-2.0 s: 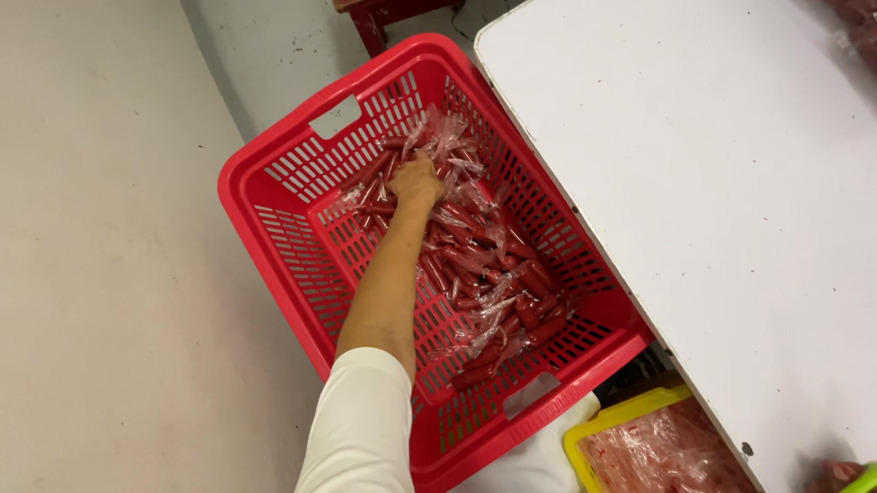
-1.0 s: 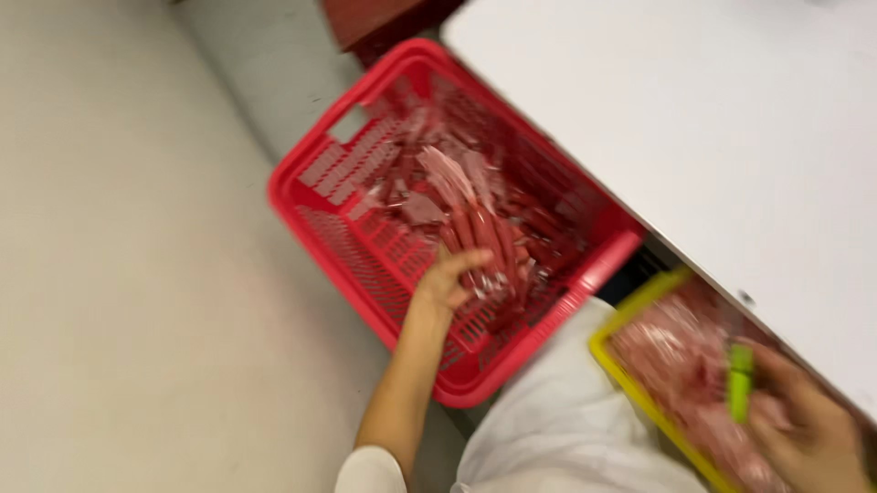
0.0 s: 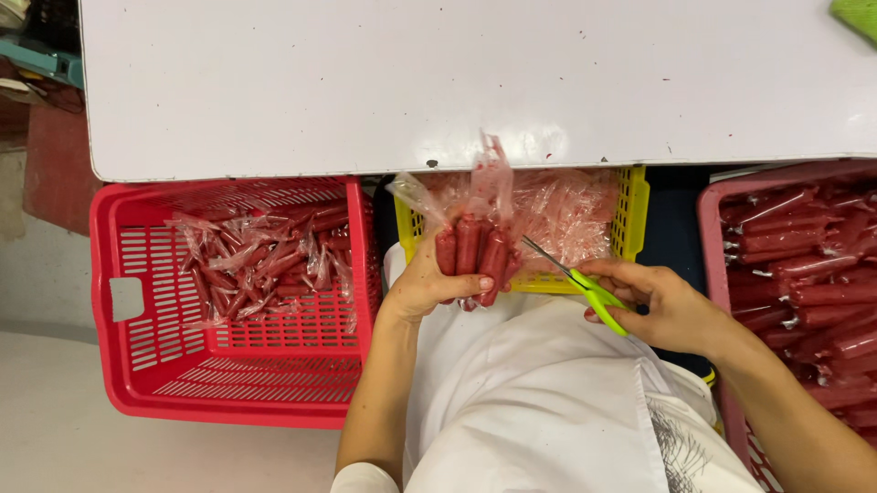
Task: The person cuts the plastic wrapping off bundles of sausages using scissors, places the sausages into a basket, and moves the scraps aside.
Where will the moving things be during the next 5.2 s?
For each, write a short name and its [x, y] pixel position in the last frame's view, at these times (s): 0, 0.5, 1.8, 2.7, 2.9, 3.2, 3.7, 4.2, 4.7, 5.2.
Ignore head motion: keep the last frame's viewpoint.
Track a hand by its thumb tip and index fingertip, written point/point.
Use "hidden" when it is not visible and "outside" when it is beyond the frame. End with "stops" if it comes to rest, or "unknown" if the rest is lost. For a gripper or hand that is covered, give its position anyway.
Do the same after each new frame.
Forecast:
green-handled scissors: [577, 279] [581, 284] [576, 287] [590, 282] [599, 286] [584, 269] [596, 283] [568, 283] [584, 293] [582, 286]
bunch of wrapped red sausages: [476, 256] [477, 268] [479, 263] [494, 282] [496, 280] [513, 275] [501, 279] [498, 294] [509, 298] [523, 302]
left hand: [493, 284]/[491, 213] [487, 295]/[503, 237] [476, 269]/[507, 240] [487, 304]/[525, 269] [493, 302]/[526, 255] [521, 304]/[526, 241] [502, 308]/[528, 240] [475, 318]/[531, 245] [496, 323]/[558, 241] [506, 321]/[578, 257]
right hand: [598, 308]/[576, 271] [604, 311]/[580, 276] [607, 312]/[575, 279] [615, 307]/[587, 272] [624, 314]/[596, 275] [604, 303]/[581, 262] [621, 307]/[595, 275] [595, 309]/[563, 274] [605, 324]/[577, 281] [607, 321]/[576, 279]

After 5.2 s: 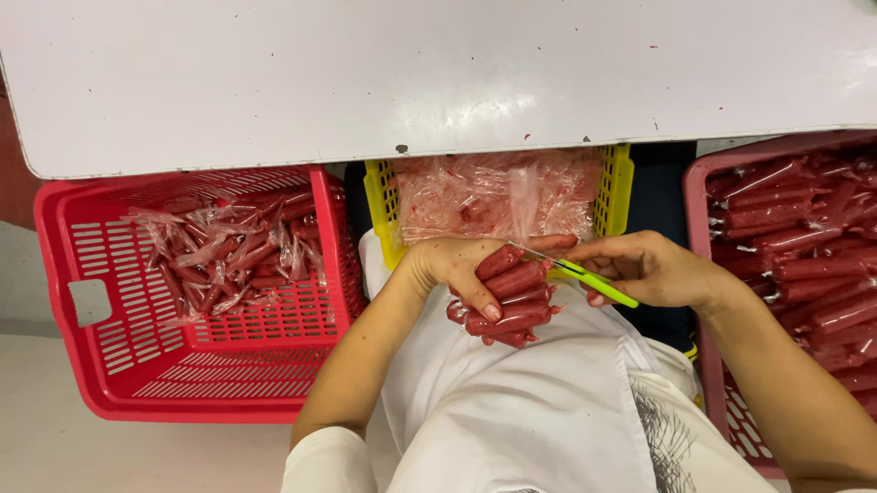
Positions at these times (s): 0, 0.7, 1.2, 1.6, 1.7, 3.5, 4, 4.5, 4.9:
green-handled scissors: [571, 268] [576, 261] [608, 249] [661, 220] [671, 130] hidden hidden [578, 21] [509, 236]
bunch of wrapped red sausages: [510, 293] [786, 224] outside hidden hidden hidden hidden hidden hidden
bunch of wrapped red sausages: hidden hidden hidden hidden hidden [227, 247] [227, 254] [238, 288] [295, 252]
left hand: [492, 316]/[567, 242] [809, 285]/[848, 177] [840, 195]/outside [370, 173]/[361, 145] [275, 236]/[269, 228] [264, 239]/[240, 244] [265, 255]/[227, 245] [264, 279]/[236, 283] [327, 269]/[264, 224]
right hand: [597, 303]/[564, 261] [571, 272]/[575, 229] [593, 263]/[594, 234] [660, 230]/[654, 214] [644, 139]/[635, 163] unknown

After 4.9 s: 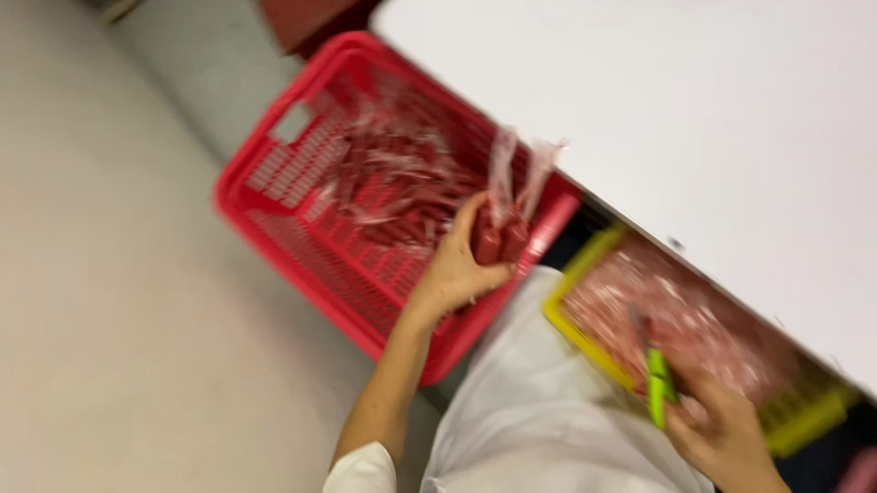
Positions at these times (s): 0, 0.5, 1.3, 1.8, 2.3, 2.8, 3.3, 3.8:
green-handled scissors: [655, 367] [711, 433] [695, 434] [696, 438] [694, 447] [703, 401] [708, 411] [668, 436]
bunch of wrapped red sausages: [499, 236] [711, 371] [671, 354] [668, 366] [672, 341] [681, 300] [676, 303] outside
left hand: [511, 268]/[497, 198] [671, 384]/[758, 324] [642, 375]/[708, 314] [633, 378]/[707, 323] [675, 373]/[691, 304] [686, 282]/[695, 281] [691, 290]/[687, 297] outside
right hand: [663, 403]/[664, 355] [692, 466]/[719, 424] [679, 468]/[699, 425] [685, 466]/[703, 420] [681, 480]/[698, 440] [697, 432]/[717, 399] [685, 442]/[705, 407] [659, 424]/[666, 404]

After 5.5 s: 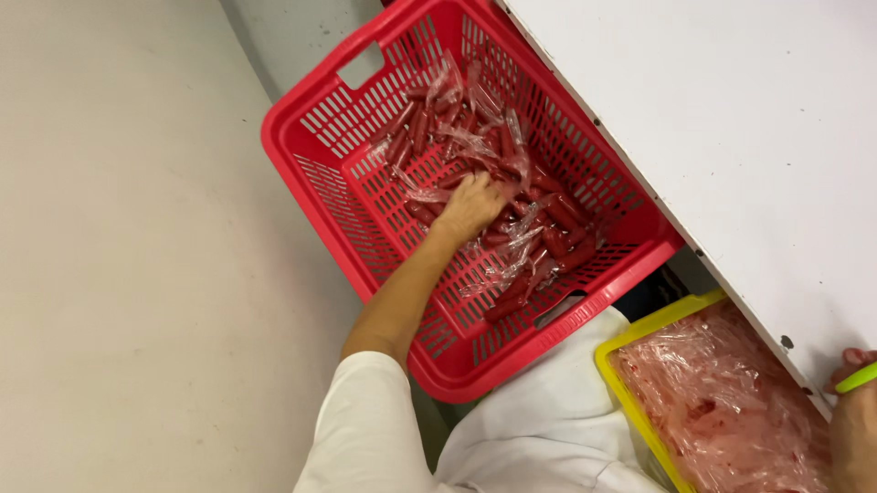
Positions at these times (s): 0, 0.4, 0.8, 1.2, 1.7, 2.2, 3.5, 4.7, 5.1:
green-handled scissors: hidden [850, 357] [850, 353] [842, 356] [848, 368] [836, 403] [713, 480] outside [722, 489]
bunch of wrapped red sausages: [491, 192] [421, 183] [409, 209] [433, 212] [446, 210] [515, 241] [786, 393] [809, 397] [824, 415]
left hand: [498, 201]/[498, 201] [439, 194]/[441, 169] [424, 213]/[426, 205] [439, 231]/[427, 212] [446, 210]/[455, 204] [518, 247]/[533, 220] [799, 386]/[800, 369] [834, 391]/[832, 377] [851, 408]/[866, 410]

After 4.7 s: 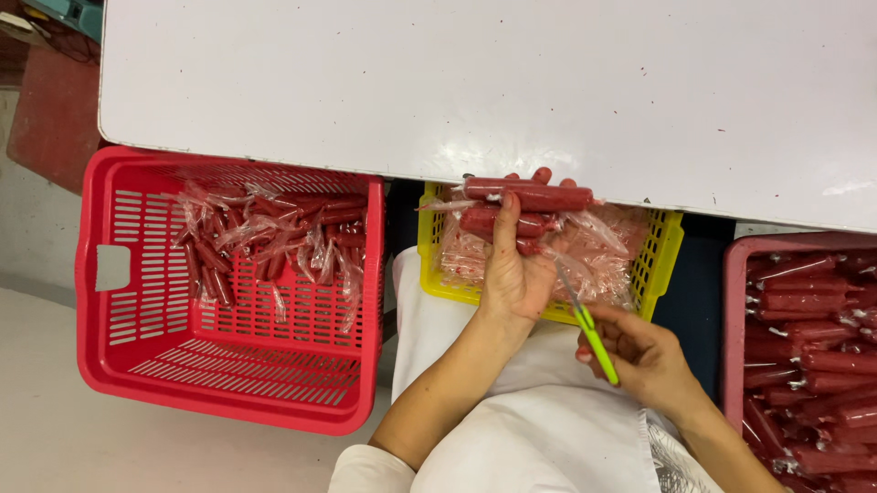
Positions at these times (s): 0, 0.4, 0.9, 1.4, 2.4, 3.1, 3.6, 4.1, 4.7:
green-handled scissors: [582, 316] [579, 305] [601, 297] [601, 293] [620, 317] [599, 312] [613, 310] [579, 277] [568, 284]
bunch of wrapped red sausages: [518, 210] [528, 215] [529, 220] [536, 238] [526, 250] [538, 291] [606, 290] [850, 471] hidden
left hand: [511, 197]/[526, 178] [519, 201]/[556, 180] [507, 205]/[535, 188] [502, 222]/[554, 213] [541, 262]/[554, 244] [518, 315]/[543, 266] [627, 336]/[639, 273] outside/[848, 461] [786, 366]/[803, 325]
right hand: [591, 353]/[585, 311] [577, 344]/[576, 301] [587, 330]/[605, 284] [610, 314]/[617, 277] [618, 358]/[621, 311] [612, 346]/[600, 307] [604, 337]/[617, 302] [568, 301]/[580, 275] [574, 327]/[576, 288]

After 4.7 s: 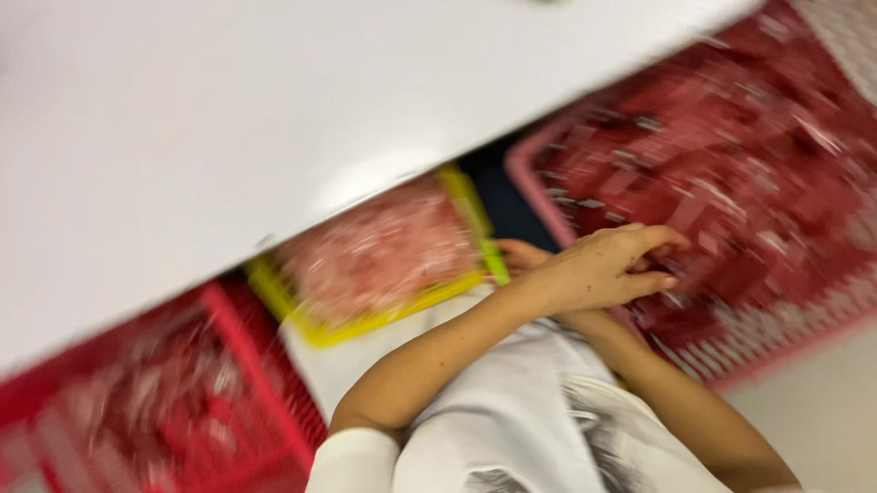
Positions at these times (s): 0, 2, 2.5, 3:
green-handled scissors: [493, 260] hidden hidden [528, 88]
bunch of wrapped red sausages: hidden [130, 370] [178, 347] [184, 343]
left hand: [676, 284]/[687, 243] [136, 375]/[127, 355] [201, 343]/[186, 343] [204, 345]/[176, 345]

